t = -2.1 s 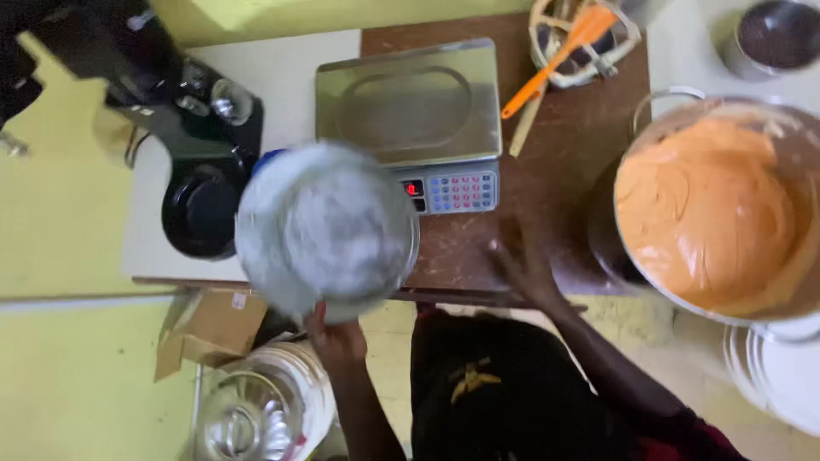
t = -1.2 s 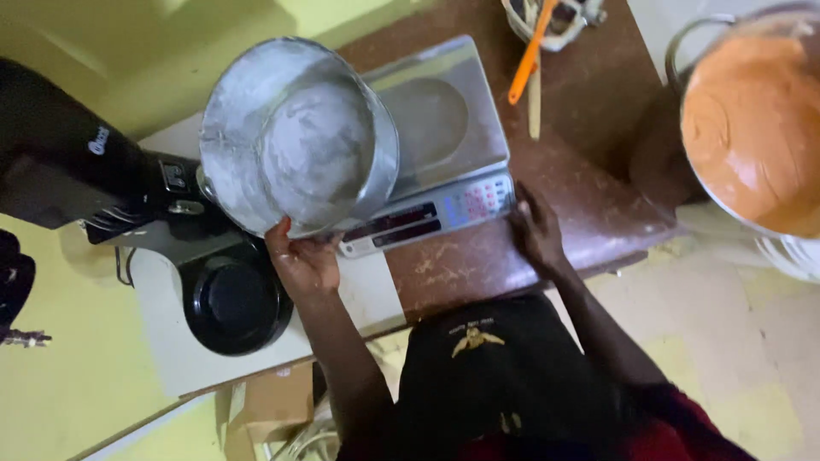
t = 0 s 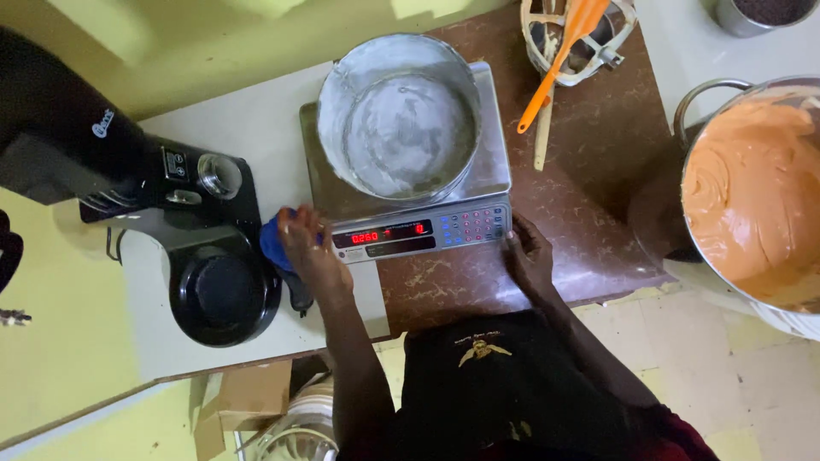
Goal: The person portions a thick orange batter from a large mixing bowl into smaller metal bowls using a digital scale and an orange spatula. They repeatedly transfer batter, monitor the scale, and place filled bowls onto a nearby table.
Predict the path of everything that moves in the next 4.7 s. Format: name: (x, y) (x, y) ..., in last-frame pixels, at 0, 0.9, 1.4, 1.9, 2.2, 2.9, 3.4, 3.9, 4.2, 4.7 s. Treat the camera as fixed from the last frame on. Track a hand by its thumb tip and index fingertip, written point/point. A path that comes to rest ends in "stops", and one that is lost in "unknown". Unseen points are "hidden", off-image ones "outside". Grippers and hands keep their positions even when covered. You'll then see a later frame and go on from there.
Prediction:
left hand: (291, 228)/(281, 210) (351, 273)/(344, 259) (351, 272)/(344, 257) (388, 198)/(399, 189) (357, 198)/(372, 194) (354, 280)/(352, 265) (366, 279)/(352, 264) (351, 284)/(351, 274) (342, 280)/(343, 270) (347, 275)/(348, 265)
right hand: (509, 232)/(511, 211) (519, 212)/(525, 190) (515, 213)/(526, 189) (519, 213)/(523, 191) (521, 213)/(525, 192) (521, 207)/(524, 188) (519, 209)/(524, 191) (517, 214)/(525, 197) (520, 211)/(529, 192) (515, 119)/(536, 144)

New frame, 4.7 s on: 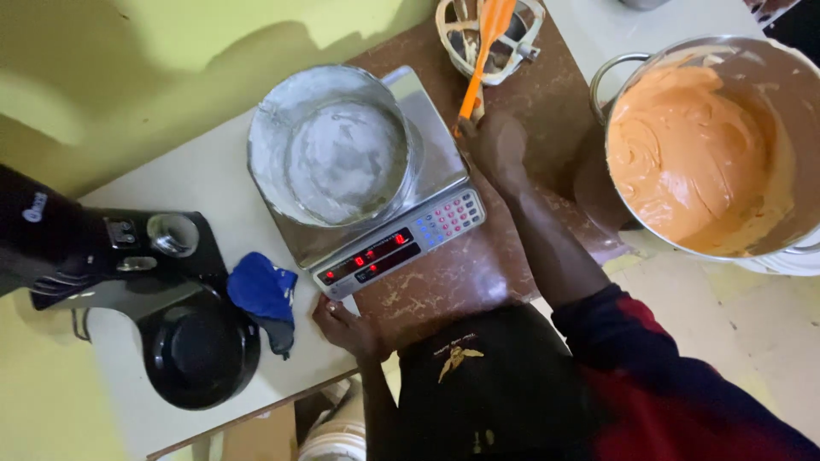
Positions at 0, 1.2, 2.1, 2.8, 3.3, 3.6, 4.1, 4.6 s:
orange spatula: (483, 58) (479, 184) (517, 194) (522, 18) (527, 48) (612, 58) (537, 76) (505, 107)
large two-handled steel mixing bowl of orange batter: (720, 147) (720, 147) (720, 147) (642, 161) (668, 164) (704, 197) (668, 181) (650, 207)
left hand: (324, 303)/(324, 294) (433, 300)/(423, 277) (533, 267)/(544, 267) (543, 72)/(545, 61) (549, 96)/(555, 100) (633, 123)/(634, 146) (557, 132)/(562, 139) (527, 169)/(534, 172)
right hand: (454, 120)/(481, 139) (496, 282)/(498, 296) (540, 329)/(520, 319) (621, 256)/(613, 262) (704, 244)/(671, 239) outside/(750, 224) outside/(816, 180) (780, 209)/(794, 187)

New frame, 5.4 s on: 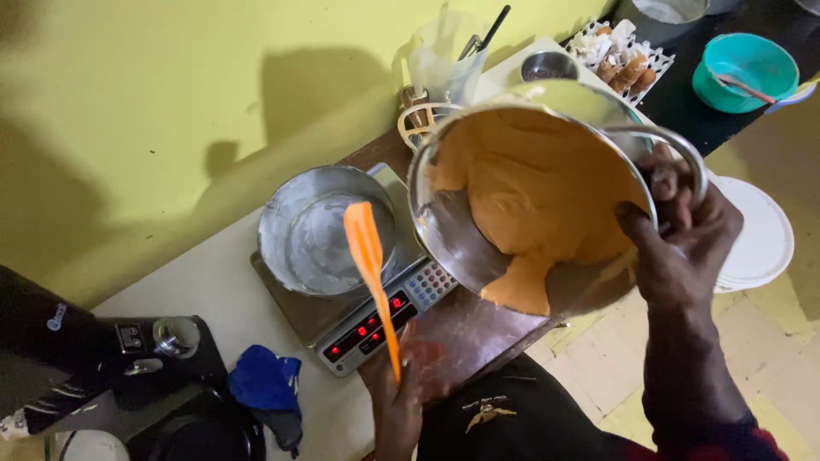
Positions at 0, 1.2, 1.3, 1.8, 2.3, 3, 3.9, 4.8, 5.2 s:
orange spatula: (377, 289) (302, 286) (295, 282) (232, 244) (236, 295) (236, 305) (228, 259) (287, 267) (335, 260)
large two-handled steel mixing bowl of orange batter: (533, 205) (286, 95) (290, 99) (285, 111) (295, 133) (292, 134) (301, 135) (305, 131) (313, 123)
left hand: (413, 350)/(415, 328) (302, 375)/(310, 372) (284, 365)/(307, 367) (223, 315)/(236, 319) (229, 383)/(237, 376) (229, 392)/(231, 383) (215, 320)/(226, 310) (275, 328)/(293, 326) (315, 315)/(337, 315)
right hand: (623, 209)/(663, 207) (348, 84)/(357, 83) (346, 77)/(358, 82) (347, 89)/(356, 92) (334, 95)/(360, 79) (332, 96)/(356, 85) (347, 90)/(355, 62) (349, 85)/(371, 89) (349, 77)/(368, 79)

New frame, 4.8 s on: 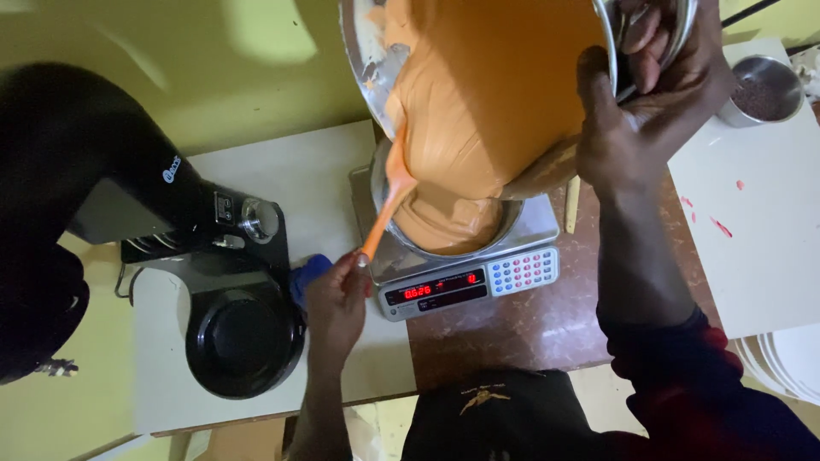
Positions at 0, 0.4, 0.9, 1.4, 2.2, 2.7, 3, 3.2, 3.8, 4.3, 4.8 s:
orange spatula: (389, 205) (448, 224) (468, 193) (478, 245) (350, 232) (358, 204) (356, 196) (345, 194) (365, 190) (402, 225) (383, 201)
large two-handled steel mixing bowl of orange batter: (484, 70) (494, 64) (544, 69) (590, 93) (738, 229) (699, 273) (681, 281) (708, 303) (746, 308) (714, 287) (714, 287)
left hand: (360, 261)/(374, 264) (410, 273)/(427, 278) (417, 249)/(420, 227) (393, 318)/(425, 284) (300, 302)/(300, 276) (317, 266)/(319, 246) (315, 260)/(315, 241) (311, 258)/(309, 239) (340, 261)/(339, 246) (344, 265)/(347, 253) (338, 251)/(342, 230)
right hand: (600, 46)/(632, 65) (600, 33)/(631, 48) (666, 66)/(737, 97) (718, 120)/(780, 132) outside (775, 343)/outside (753, 352)/(803, 364) (775, 380)/outside (782, 398)/outside (551, 350)/(534, 347) (491, 240)/(501, 248)

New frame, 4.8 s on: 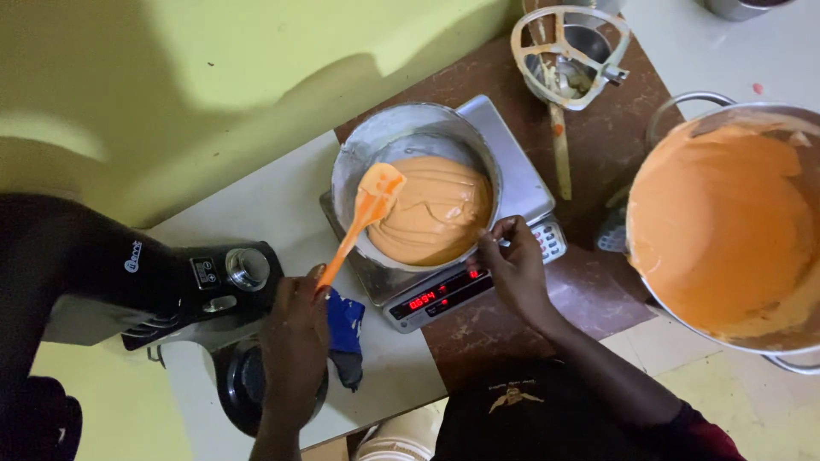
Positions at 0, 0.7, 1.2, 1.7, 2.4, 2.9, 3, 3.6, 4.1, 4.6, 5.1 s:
orange spatula: (356, 228) (394, 236) (429, 238) (397, 222) (369, 213) (349, 211) (345, 206) (367, 208) (564, 213) (611, 218) (603, 253)
left hand: (324, 293)/(322, 271) (368, 293)/(370, 283) (393, 278)/(399, 269) (374, 290)/(375, 275) (347, 293)/(347, 276) (331, 299)/(328, 279) (331, 297)/(328, 277) (346, 283)/(346, 267) (487, 288)/(487, 257) (547, 246)/(554, 231) (526, 272)/(570, 261)
right hand: (482, 235)/(494, 240) (489, 232)/(499, 237) (490, 231)/(494, 236) (506, 280)/(514, 283) (690, 318)/(700, 292) (678, 319)/(690, 288) (676, 316)/(687, 288) (658, 314)/(674, 291) (635, 316)/(641, 303) (655, 310)/(606, 290) (654, 312)/(606, 292)

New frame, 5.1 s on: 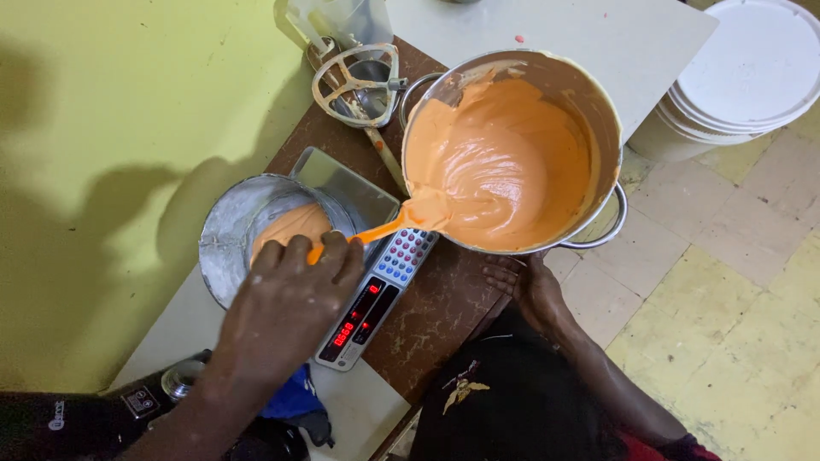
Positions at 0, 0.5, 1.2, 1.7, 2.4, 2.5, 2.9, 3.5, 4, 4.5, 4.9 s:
orange spatula: (382, 229) (374, 190) (229, 346) (238, 301) (301, 293) (313, 287) (314, 270) (237, 276) (233, 278) (370, 227) (397, 207)
left hand: (327, 272)/(356, 247) (287, 268)/(310, 233) (251, 418)/(236, 407) (238, 363)/(235, 346) (279, 335)/(286, 328) (286, 332)/(295, 326) (308, 335)/(309, 321) (233, 355)/(237, 340) (229, 360)/(232, 345) (326, 292)/(326, 271) (339, 247)/(363, 228)
right hand: (536, 246)/(498, 248) (530, 244)/(495, 255) (449, 259)/(442, 270) (352, 251)/(360, 250) (361, 255)/(365, 254) (361, 256)/(364, 254) (377, 257)/(381, 254) (384, 264)/(391, 261) (386, 263)/(393, 261) (421, 260)/(426, 254) (424, 265)/(428, 261)

